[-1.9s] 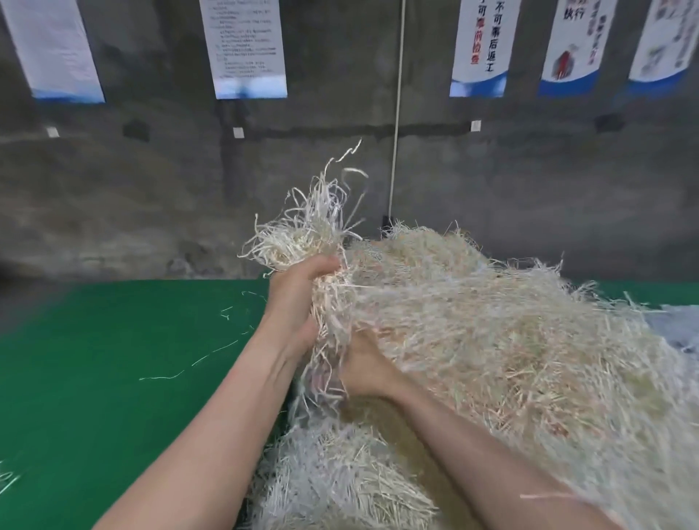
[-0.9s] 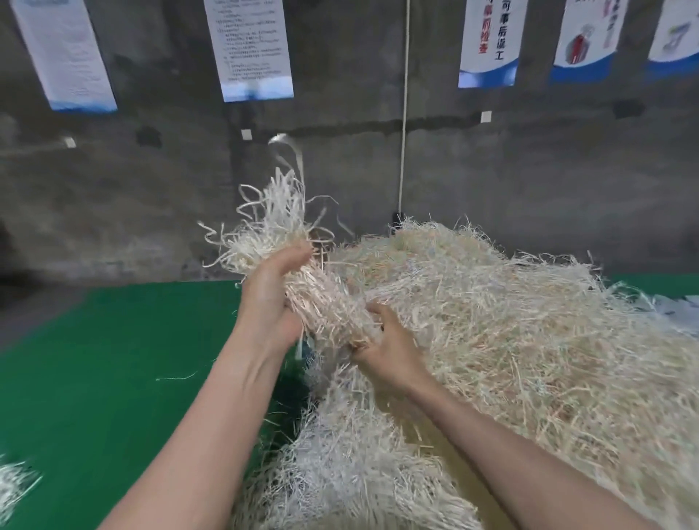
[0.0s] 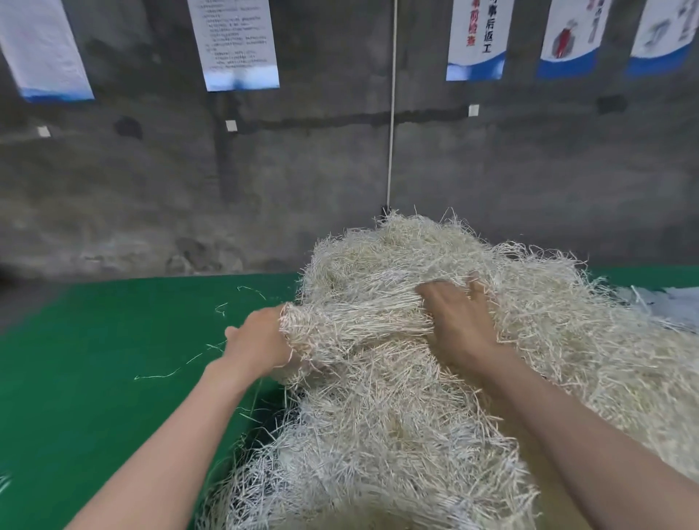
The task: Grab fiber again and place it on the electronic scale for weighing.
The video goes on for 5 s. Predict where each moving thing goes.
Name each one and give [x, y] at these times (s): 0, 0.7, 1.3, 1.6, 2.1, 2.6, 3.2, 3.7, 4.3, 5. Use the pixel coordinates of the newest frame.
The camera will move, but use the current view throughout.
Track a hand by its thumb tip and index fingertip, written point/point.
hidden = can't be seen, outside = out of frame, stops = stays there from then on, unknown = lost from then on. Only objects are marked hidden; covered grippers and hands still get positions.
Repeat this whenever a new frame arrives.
bundle of pale fiber: [333, 328] [285, 228] [258, 324] [265, 309] [285, 322] [267, 329] [232, 340] [256, 340] [222, 313] [208, 335]
left hand: [275, 339]/[297, 323] [289, 214]/[295, 213] [221, 284]/[227, 279] [216, 290]/[231, 292] [252, 348]/[235, 321] [261, 338]/[242, 342] [229, 308]/[229, 301] [278, 373]/[265, 343] [202, 300]/[202, 284] [213, 322]/[250, 334]
right hand: [432, 327]/[415, 282] [304, 381]/[315, 377] [322, 391]/[327, 368] [296, 291]/[290, 295] [305, 305]/[304, 296] [333, 299]/[326, 294] [328, 377]/[320, 359] [263, 372]/[259, 398] [294, 364]/[305, 332] [242, 360]/[252, 319]

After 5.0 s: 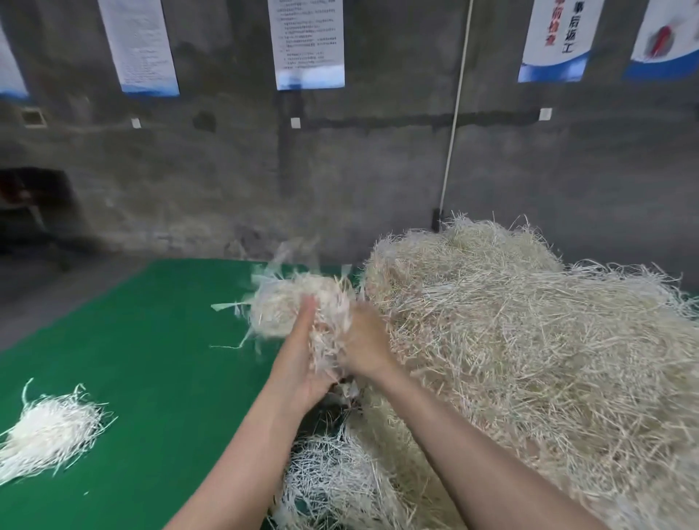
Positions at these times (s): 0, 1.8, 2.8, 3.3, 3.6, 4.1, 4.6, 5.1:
bundle of pale fiber: [306, 311] outside [253, 451] [281, 526] outside outside outside outside
left hand: [319, 299]/[337, 315] [275, 484]/[285, 447] [290, 410]/[242, 379] unknown
right hand: [333, 337]/[340, 302] [329, 399]/[358, 348] outside/[304, 417] unknown

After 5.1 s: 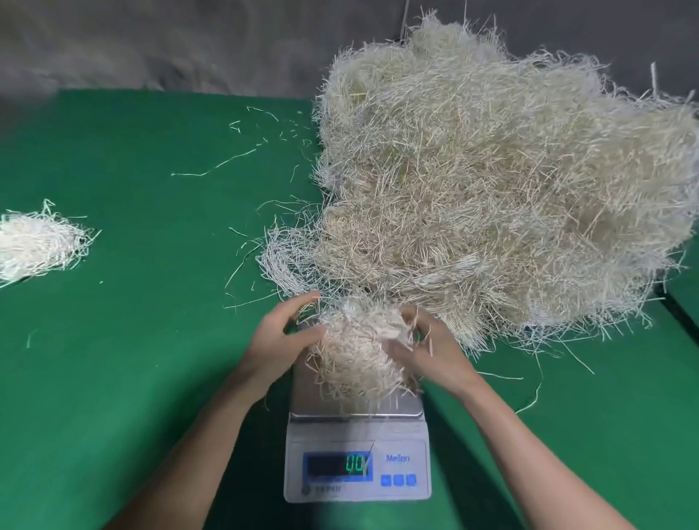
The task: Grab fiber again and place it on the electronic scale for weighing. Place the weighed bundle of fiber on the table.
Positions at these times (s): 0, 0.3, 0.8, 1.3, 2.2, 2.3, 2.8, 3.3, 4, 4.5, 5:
bundle of pale fiber: [358, 350] [357, 355] [359, 351] [359, 351] [359, 351] [359, 351] [356, 341] [355, 264] [359, 236] [331, 225] [351, 228]
left hand: [325, 327]/[325, 290] [327, 334]/[330, 311] [284, 312]/[293, 296] [279, 299]/[291, 275] [300, 300]/[289, 277] [290, 299]/[288, 285] [328, 304]/[333, 289] [334, 233]/[348, 258] [341, 213]/[339, 228] [310, 207]/[330, 224] [307, 221]/[319, 237]
right hand: [377, 343]/[384, 309] [373, 338]/[384, 309] [439, 345]/[449, 321] [450, 301]/[455, 262] [417, 321]/[433, 262] [404, 332]/[416, 267] [358, 299]/[378, 277] [355, 203]/[354, 209] [365, 204]/[385, 160] [332, 248]/[334, 248] [371, 241]/[364, 213]

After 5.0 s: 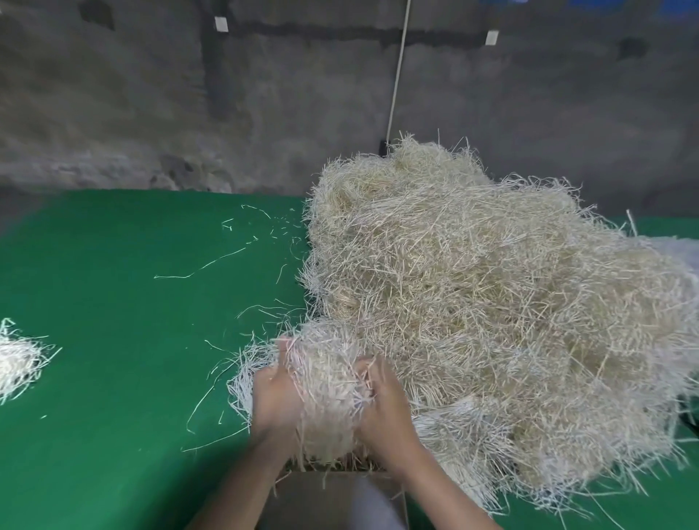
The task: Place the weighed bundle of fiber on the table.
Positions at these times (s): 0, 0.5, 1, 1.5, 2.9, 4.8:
bundle of pale fiber: [325, 385] [334, 389] [338, 362] [306, 385] [317, 383] hidden
left hand: [279, 362]/[290, 387] [309, 333]/[331, 369] [317, 336]/[333, 340] [296, 340]/[313, 356] [306, 333]/[300, 337] unknown
right hand: [350, 390]/[343, 356] [332, 328]/[336, 357] [369, 301]/[366, 298] [310, 365]/[310, 407] [328, 362]/[332, 348] unknown

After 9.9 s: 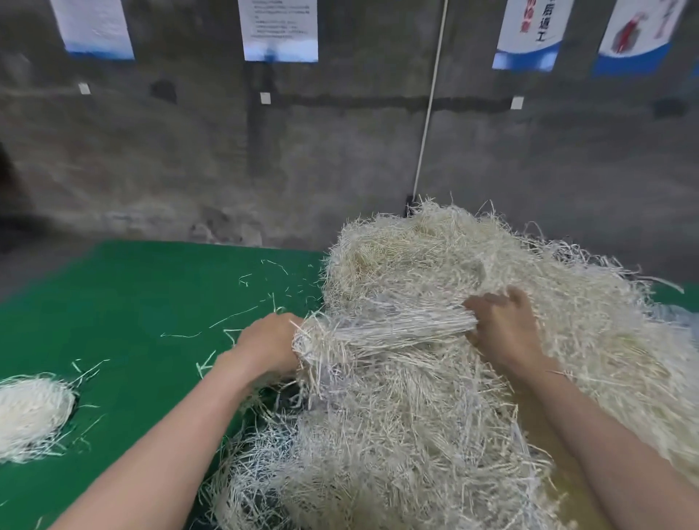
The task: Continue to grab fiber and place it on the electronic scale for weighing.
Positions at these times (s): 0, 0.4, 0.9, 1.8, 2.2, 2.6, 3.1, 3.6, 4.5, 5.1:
bundle of pale fiber: [344, 339] [337, 327] [316, 268] [302, 285] [267, 267] [248, 161] [323, 269] [331, 269] [335, 298] [276, 276]
left hand: [299, 349]/[311, 352] [277, 343]/[292, 330] [322, 274]/[329, 274] [295, 287]/[293, 282] [284, 300]/[291, 294] [270, 200]/[270, 203] [315, 312]/[318, 295] [237, 284]/[296, 301] [362, 343]/[333, 244] [291, 271]/[278, 261]
right hand: [468, 332]/[465, 313] [441, 336]/[426, 268] [353, 381]/[341, 371] [413, 342]/[382, 296] [342, 377]/[330, 318] [370, 446]/[367, 411] [320, 232]/[319, 244] [352, 256]/[363, 249] [340, 256]/[307, 272] [276, 425]/[299, 330]

